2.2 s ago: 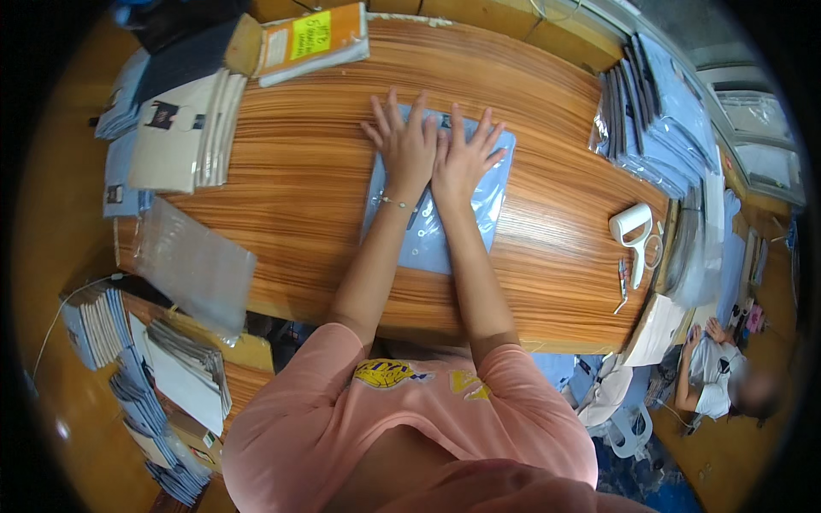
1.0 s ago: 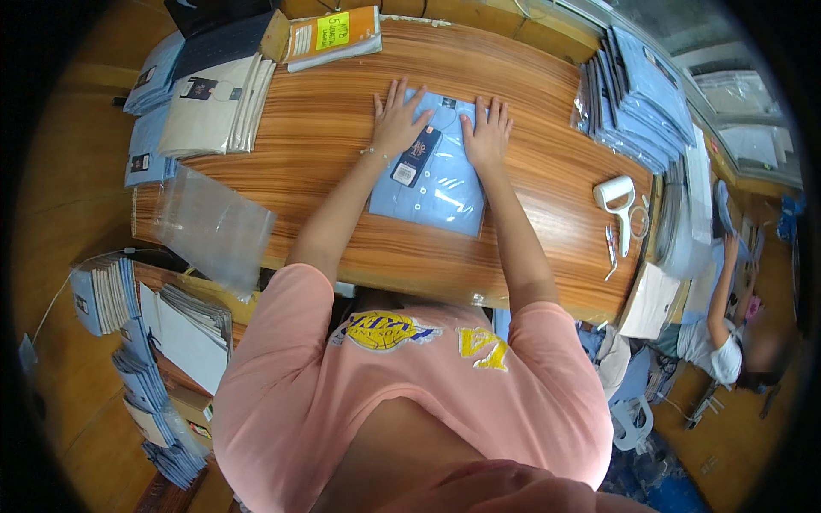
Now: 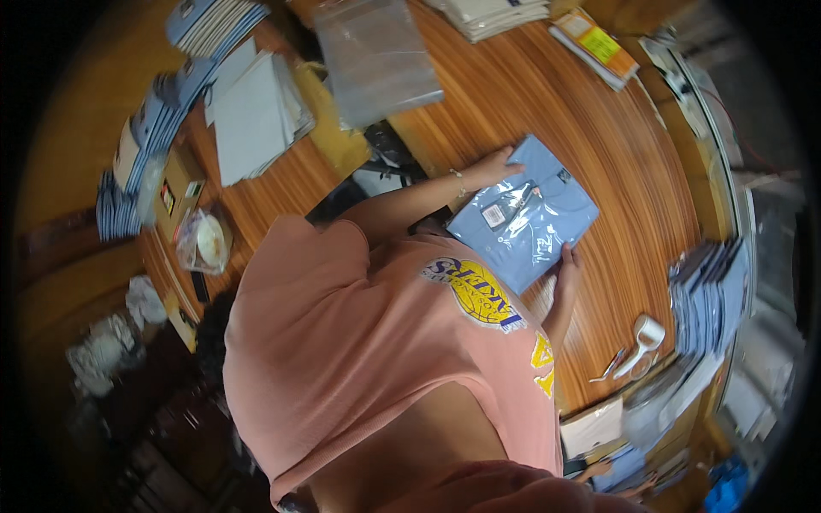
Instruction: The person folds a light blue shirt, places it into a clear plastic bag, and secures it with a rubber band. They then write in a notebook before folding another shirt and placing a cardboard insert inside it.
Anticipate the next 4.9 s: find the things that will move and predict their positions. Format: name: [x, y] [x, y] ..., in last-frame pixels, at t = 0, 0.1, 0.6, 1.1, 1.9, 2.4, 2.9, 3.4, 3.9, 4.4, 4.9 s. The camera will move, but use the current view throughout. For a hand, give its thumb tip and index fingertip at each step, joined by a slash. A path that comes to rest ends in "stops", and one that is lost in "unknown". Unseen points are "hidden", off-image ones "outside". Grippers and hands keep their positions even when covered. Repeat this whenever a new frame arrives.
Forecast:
stack of clear plastic bags: [378, 58] [378, 58] [384, 58] [385, 58] [407, 58] stops
left hand: [520, 168]/[514, 155] [505, 149]/[495, 129] [360, 76]/[334, 66] [357, 79]/[358, 67] [346, 68]/[338, 74] [372, 128]/[372, 125] [381, 129]/[380, 128] [366, 115]/[364, 117] [362, 113]/[365, 114] [357, 116]/[361, 116] unknown
right hand: [568, 243]/[563, 238] [584, 252]/[585, 249] [625, 212]/[636, 213] [622, 218]/[635, 222] [624, 222]/[633, 223] stops

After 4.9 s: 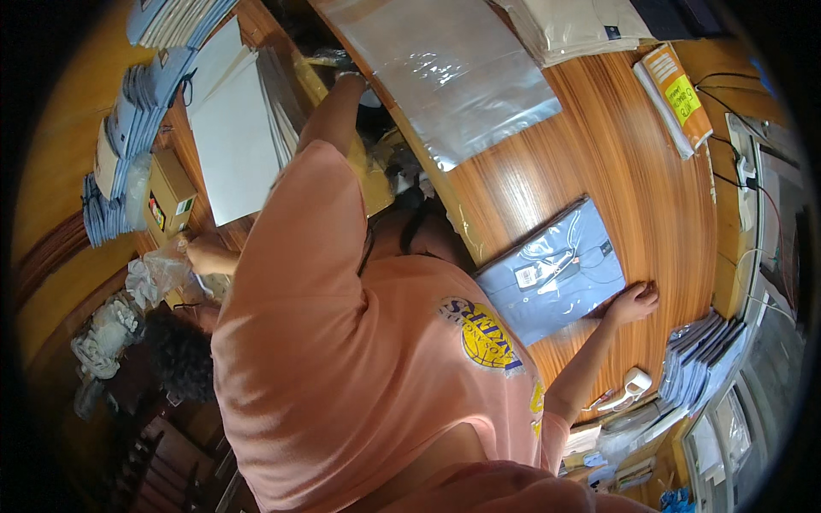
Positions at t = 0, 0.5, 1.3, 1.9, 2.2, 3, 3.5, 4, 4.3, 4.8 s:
white tie string: hidden hidden hidden hidden hidden hidden [382, 91] [366, 97] [372, 57] [640, 221]
right hand: [645, 283]/[654, 285] [646, 282]/[655, 285] [649, 279]/[656, 282] [654, 269]/[660, 270] [652, 280]/[657, 282] [653, 280]/[659, 281] [393, 114]/[389, 98] [361, 102]/[359, 100] [369, 60]/[361, 65] [677, 291]/[666, 291]

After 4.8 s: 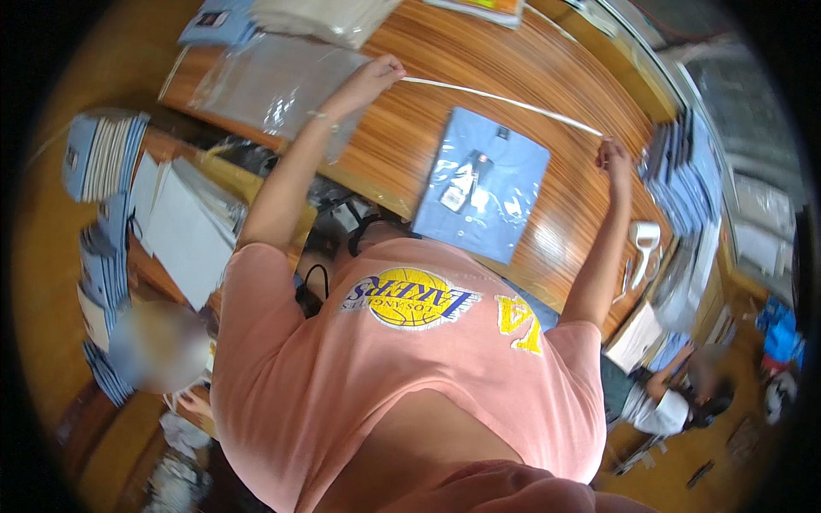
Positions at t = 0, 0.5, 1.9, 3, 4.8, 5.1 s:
light blue shirt in clear bag: [482, 185] [482, 185] [482, 185] [482, 185] [482, 185] [495, 198]
white tie string: [504, 99] [413, 154] [423, 161] stops
light blue shirt in clear bag: hidden hidden outside outside [448, 74] [440, 72]
left hand: [405, 72]/[400, 77] [418, 148]/[413, 132] outside outside [427, 94]/[420, 46] [429, 134]/[470, 113]
right hand: [603, 137]/[597, 146] [549, 228]/[550, 239] [443, 65]/[460, 45] unknown

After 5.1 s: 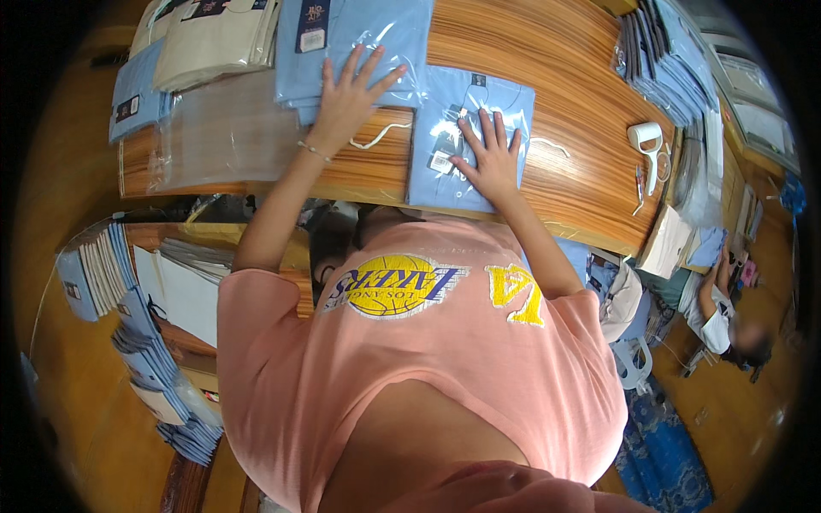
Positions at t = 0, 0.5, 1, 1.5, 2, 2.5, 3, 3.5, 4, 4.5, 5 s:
light blue shirt in clear bag: [471, 141] [492, 139] [488, 142] [488, 142] hidden hidden hidden hidden hidden hidden hidden
light blue shirt in clear bag: [354, 44] [356, 44] [349, 69] [350, 78] [489, 135] [481, 136] [481, 136] [481, 136] hidden hidden hidden
light blue shirt in clear bag: hidden hidden hidden hidden [359, 49] [354, 50] [356, 58] [333, 72] [489, 136] [483, 133] [483, 133]
light blue shirt in clear bag: hidden hidden hidden hidden hidden hidden hidden hidden [355, 46] [345, 56] [318, 76]
left hand: [377, 104]/[407, 68] [449, 156]/[457, 126] [312, 55]/[267, 39] [286, 56]/[273, 33] [444, 106]/[429, 83] [370, 94]/[365, 62] [346, 82]/[346, 81] [301, 83]/[298, 64] [435, 101]/[427, 93] [354, 116]/[320, 96] [297, 111]/[277, 107]
right hand: [455, 151]/[466, 116] [537, 165]/[556, 138] [533, 145]/[534, 122] [514, 145]/[507, 125] [552, 135]/[550, 122] [546, 123]/[551, 108] [516, 100]/[511, 89] [558, 125]/[549, 114] [535, 153]/[536, 135] [545, 148]/[548, 131] [540, 113]/[535, 97]

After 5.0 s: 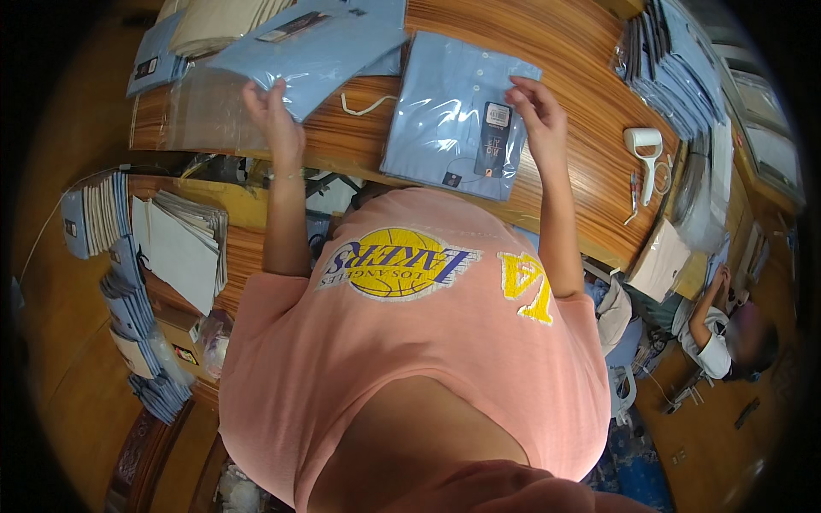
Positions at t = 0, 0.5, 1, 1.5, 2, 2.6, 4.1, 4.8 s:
light blue shirt in clear bag: [308, 51] [412, 96] [462, 115] [465, 117] hidden hidden hidden hidden
light blue shirt in clear bag: [385, 58] [361, 40] [344, 28] [336, 29] [459, 84] [467, 120] stops
left hand: [280, 79]/[264, 75] outside [329, 31]/[291, 24] outside [374, 51]/[362, 28] [396, 91]/[380, 83] [475, 30]/outside [482, 43]/[479, 35]
right hand: [514, 92]/[512, 78] [547, 86]/[530, 56] [516, 134]/[515, 126] [513, 143]/[526, 128] [517, 142]/[530, 126] [555, 127]/[559, 123] [503, 48]/[510, 25] [489, 46]/[495, 33]

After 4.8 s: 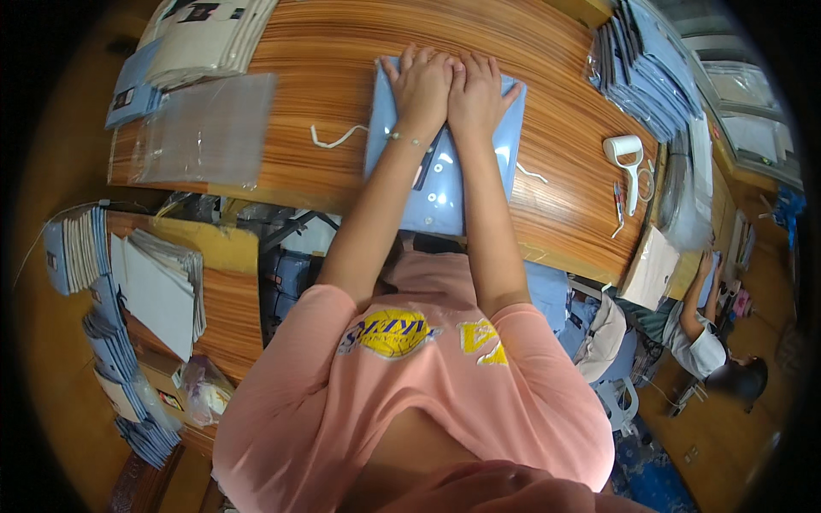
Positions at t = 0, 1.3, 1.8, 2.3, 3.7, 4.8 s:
light blue shirt in clear bag: [444, 147] [448, 147] [450, 158] [450, 166] [446, 148] [443, 156]
left hand: [452, 63]/[449, 55] [417, 64]/[394, 30] [442, 127]/[444, 101] [447, 81]/[445, 42] [454, 104]/[449, 80] [453, 79]/[451, 54]
right hand: [459, 64]/[465, 51] [503, 75]/[509, 53] [473, 127]/[469, 100] [474, 81]/[479, 52] [449, 100]/[454, 79] [488, 79]/[499, 52]

